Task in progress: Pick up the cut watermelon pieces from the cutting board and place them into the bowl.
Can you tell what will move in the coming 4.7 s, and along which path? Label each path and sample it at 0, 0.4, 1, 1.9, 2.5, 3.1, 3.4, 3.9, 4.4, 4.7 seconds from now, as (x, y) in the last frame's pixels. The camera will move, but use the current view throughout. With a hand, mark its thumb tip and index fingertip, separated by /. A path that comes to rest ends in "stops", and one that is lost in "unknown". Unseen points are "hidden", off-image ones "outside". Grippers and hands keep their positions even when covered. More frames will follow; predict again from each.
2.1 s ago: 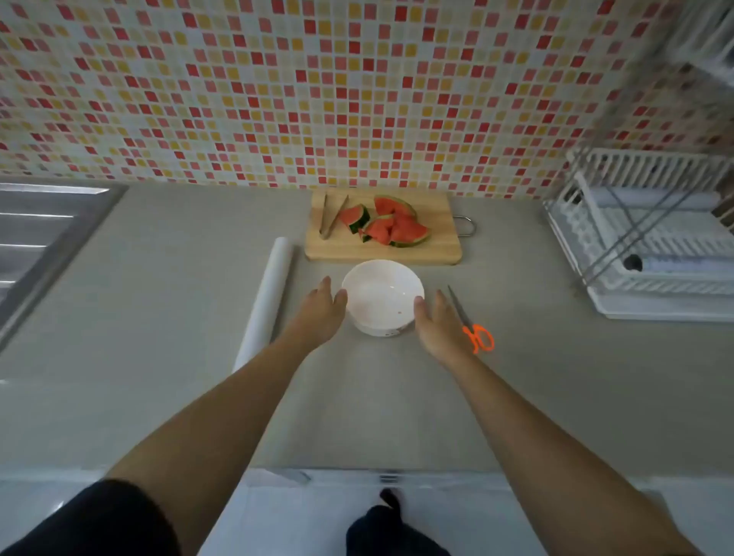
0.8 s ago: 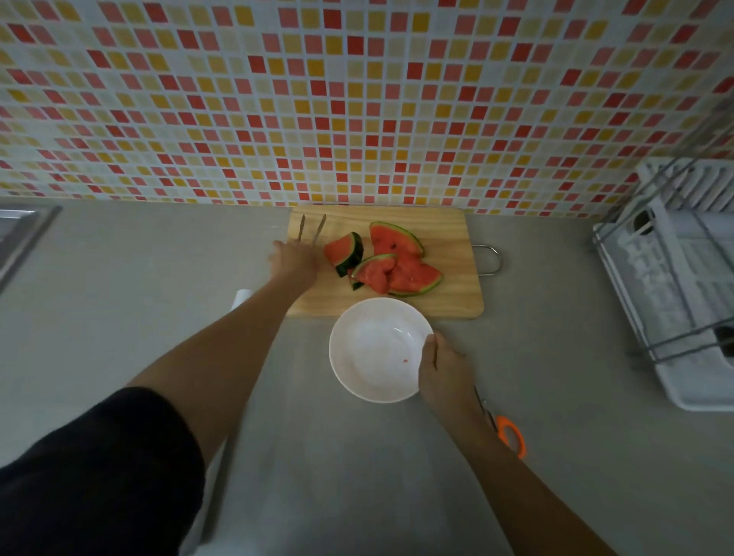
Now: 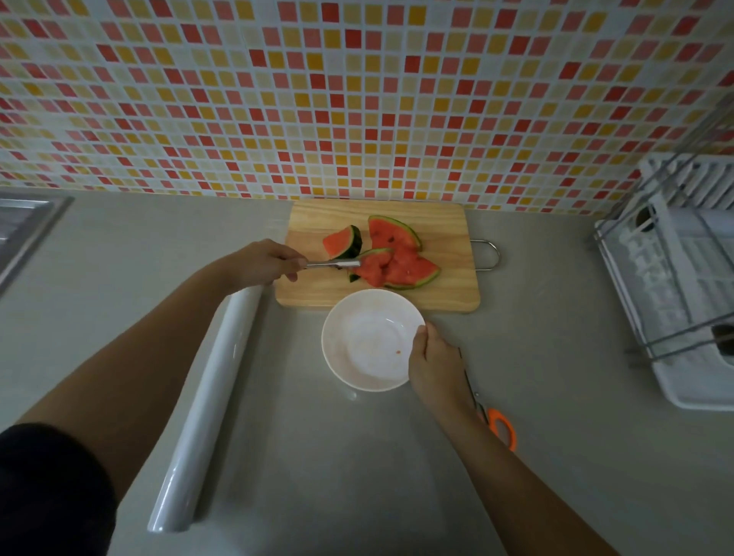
metal tongs: (325, 264) (343, 271) (337, 325) (380, 268) (345, 324) (330, 278) (341, 235) (350, 227) (367, 247) (366, 241)
notched watermelon slice: (373, 266) (376, 267) (367, 345) (362, 338) stops
wide triangular watermelon slice: (409, 271) (409, 271) (409, 271) (413, 273) (376, 338) (365, 359) stops
large watermelon slice: (392, 233) (392, 233) (392, 233) (392, 233) (392, 233) (392, 233) (392, 233) (394, 238) (409, 265) (408, 263)
left hand: (310, 259)/(307, 276) (324, 266)/(324, 281) (327, 301)/(310, 311) (359, 261)/(351, 276) (323, 306)/(317, 320) (312, 256)/(295, 266) (321, 233)/(317, 244) (329, 231)/(330, 241) (344, 247)/(341, 259) (345, 240)/(343, 256)
right hand: (424, 325)/(415, 327) (423, 325)/(414, 330) (425, 325)/(412, 347) (423, 326)/(411, 339) (426, 325)/(411, 342) (426, 325)/(415, 350) (424, 326)/(413, 344) stops

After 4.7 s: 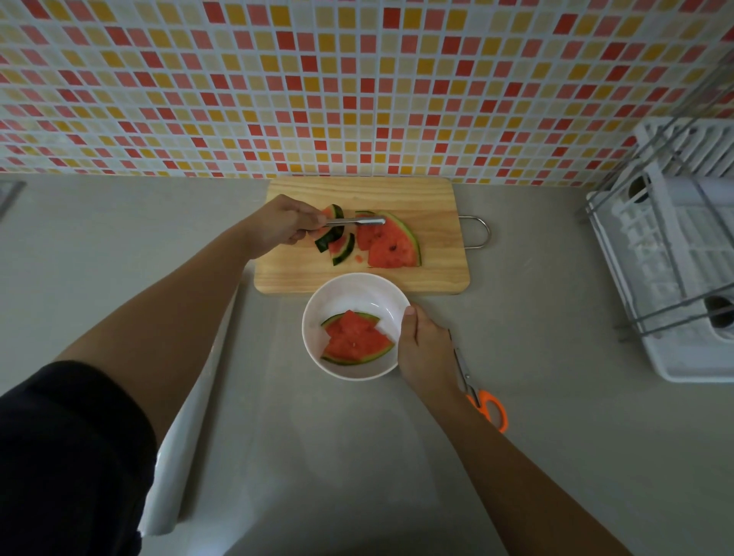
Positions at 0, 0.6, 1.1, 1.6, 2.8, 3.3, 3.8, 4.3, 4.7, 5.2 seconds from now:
metal tongs: (349, 221) (329, 217) (299, 254) (316, 293) (311, 238) (315, 301) (299, 257) (320, 262) (304, 259) (290, 324)
large watermelon slice: (393, 243) (379, 232) (355, 286) (356, 343) (362, 353) stops
thick dark-rind watermelon wedge: (329, 226) (329, 226) (329, 226) (329, 226) (339, 224) (359, 304) (356, 324) stops
small watermelon piece: (342, 249) (342, 249) (342, 249) (342, 249) (342, 249) (342, 249) (342, 249) (349, 252) (339, 241) (329, 300)
left hand: (325, 221)/(324, 238) (303, 223)/(306, 235) (269, 260)/(275, 272) (296, 275)/(285, 292) (290, 241)/(292, 254) (282, 295)/(280, 310) (270, 246)/(267, 266) (299, 269)/(300, 259) (281, 268)/(288, 262) (271, 343)/(271, 326)

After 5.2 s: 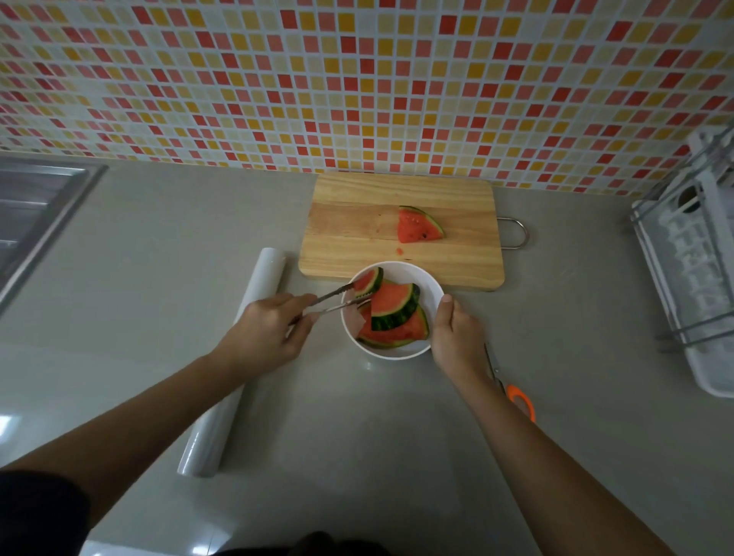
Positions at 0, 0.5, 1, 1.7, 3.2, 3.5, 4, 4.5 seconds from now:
metal tongs: (333, 300) (334, 314) (356, 234) (378, 221) (358, 279) (391, 277) (393, 278) (367, 231)
seeded triangular watermelon slice: (417, 226) (417, 226) (417, 226) (426, 226) (392, 315) (409, 317) (413, 316) (412, 322)
left hand: (315, 315)/(314, 302) (320, 332)/(311, 321) (336, 238)/(336, 245) (363, 216)/(368, 229) (332, 261)/(326, 273) (380, 249)/(380, 258) (375, 256)/(382, 263) (350, 225)/(344, 229)

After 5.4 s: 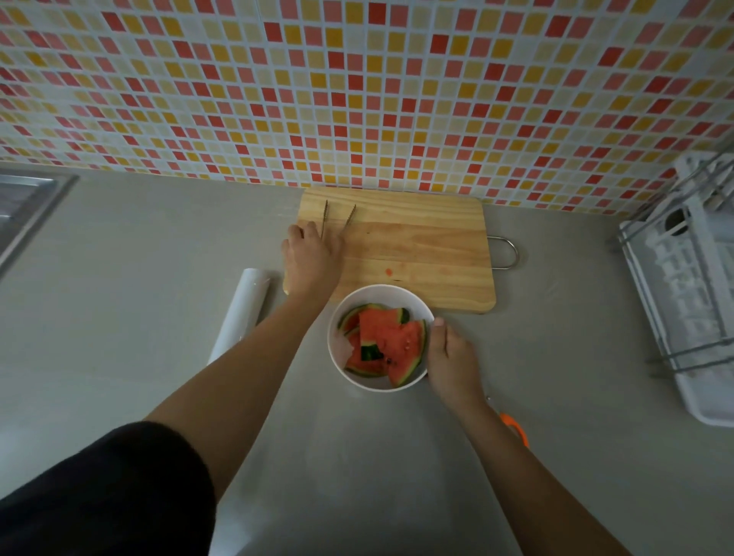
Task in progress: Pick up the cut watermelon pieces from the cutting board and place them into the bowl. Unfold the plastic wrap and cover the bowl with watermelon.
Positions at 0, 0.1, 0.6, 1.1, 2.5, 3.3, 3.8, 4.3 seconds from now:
white bowl: (381, 338) (380, 338) (376, 435) (363, 451) (361, 498) stops
roll of plastic wrap: (220, 358) (220, 358) (220, 358) (220, 358) (356, 342) (371, 379) (367, 351) (351, 320)
left hand: (332, 227)/(314, 236) (325, 244)/(319, 267) (331, 352)/(323, 394) (197, 345)/(211, 347) (357, 335)/(359, 310) (387, 348)/(394, 335) (371, 312)/(380, 249) (348, 283)/(362, 226)
right hand: (438, 319)/(426, 347) (438, 318)/(426, 345) (442, 381)/(429, 411) (439, 387)/(428, 421) (463, 223)/(438, 231) (448, 179)/(447, 195) (512, 179)/(496, 168) (414, 268)/(419, 252)

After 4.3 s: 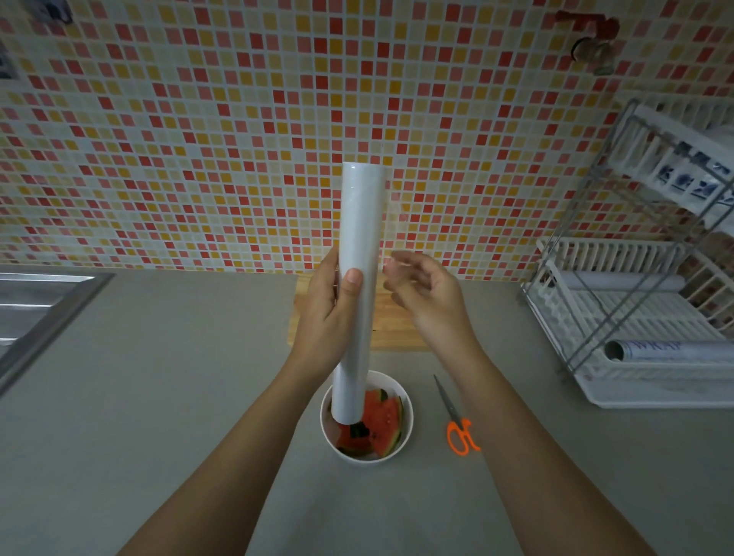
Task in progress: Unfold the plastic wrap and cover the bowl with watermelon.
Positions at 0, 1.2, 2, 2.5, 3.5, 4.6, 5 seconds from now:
roll of plastic wrap: (357, 298) (359, 234) (358, 229) (371, 233) (367, 229) (364, 223) (359, 223)
left hand: (359, 266)/(363, 244) (357, 204)/(364, 186) (355, 201)/(366, 186) (369, 204)/(378, 185) (359, 199)/(374, 186) (349, 192)/(366, 186) (343, 196)/(356, 178)
right hand: (384, 267)/(386, 262) (379, 284)/(379, 288) (381, 276)/(379, 275) (383, 284)/(390, 283) (388, 282)/(387, 270) (388, 291)/(389, 285) (390, 283)/(388, 284)

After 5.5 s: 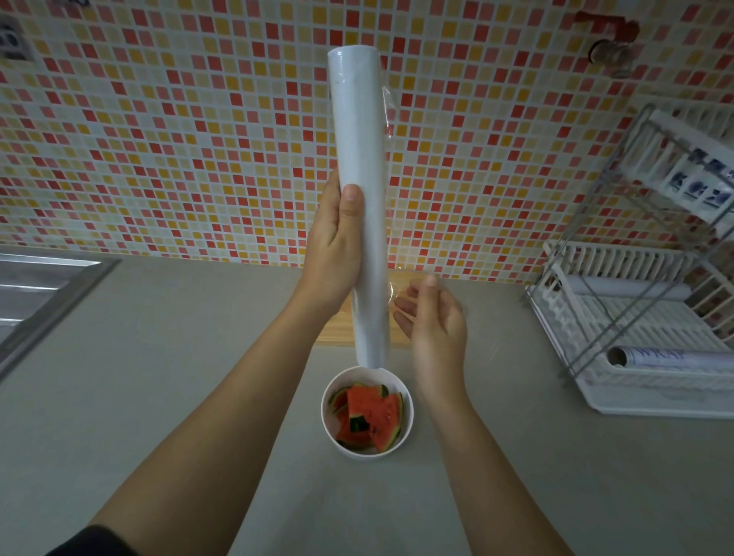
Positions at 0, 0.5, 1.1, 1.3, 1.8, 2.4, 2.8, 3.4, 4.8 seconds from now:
roll of plastic wrap: (366, 216) (365, 212) (368, 213) (368, 219) (364, 213) (370, 220) (360, 223) (366, 236) (377, 302)
left hand: (351, 187)/(364, 170) (354, 181)/(366, 166) (359, 184)/(372, 186) (358, 189)/(371, 195) (356, 182)/(368, 183) (394, 229)/(358, 180) (366, 228)/(357, 226) (365, 231)/(369, 241) (380, 291)/(384, 297)
right hand: (420, 277)/(401, 287) (384, 296)/(386, 295) (376, 304)/(376, 299) (381, 303)/(377, 304) (374, 313)/(376, 309) (385, 309)/(379, 316) (388, 313)/(381, 321) (401, 314)/(384, 308) (419, 241)/(421, 234)

